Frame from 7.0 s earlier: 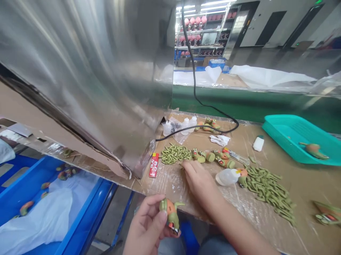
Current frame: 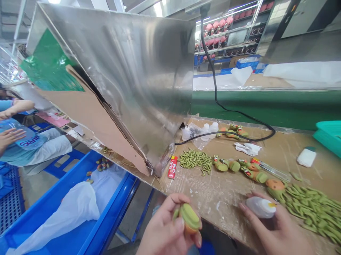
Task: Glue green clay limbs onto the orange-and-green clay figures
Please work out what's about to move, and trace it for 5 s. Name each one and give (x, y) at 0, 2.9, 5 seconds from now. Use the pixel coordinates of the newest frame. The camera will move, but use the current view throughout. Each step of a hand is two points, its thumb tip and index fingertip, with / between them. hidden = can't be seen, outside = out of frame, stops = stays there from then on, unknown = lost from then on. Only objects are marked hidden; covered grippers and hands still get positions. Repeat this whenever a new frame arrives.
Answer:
orange-and-green clay figure: (189, 218) outside outside
slim metal utility knife with yellow end: (270, 169) (270, 169) (284, 212)
right hand: (243, 206)/(249, 196) outside (298, 205)/(295, 217)

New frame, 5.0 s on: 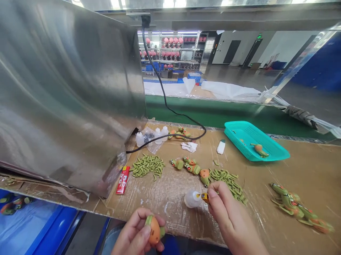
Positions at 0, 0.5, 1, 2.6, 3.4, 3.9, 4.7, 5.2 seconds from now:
right hand: (209, 191)/(209, 200) (209, 189)/(209, 196) (208, 189)/(209, 195) (209, 189)/(210, 195) (209, 189)/(209, 195) (209, 188)/(209, 196) (210, 189)/(210, 196) (206, 182)/(207, 189)

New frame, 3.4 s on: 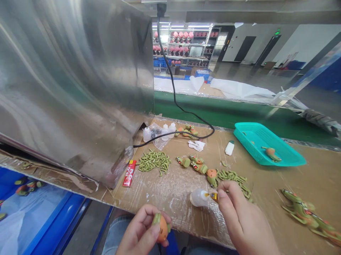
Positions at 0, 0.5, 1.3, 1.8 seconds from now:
right hand: (220, 189)/(219, 196) (220, 189)/(218, 196) (221, 190)/(220, 197) (215, 182)/(216, 189)

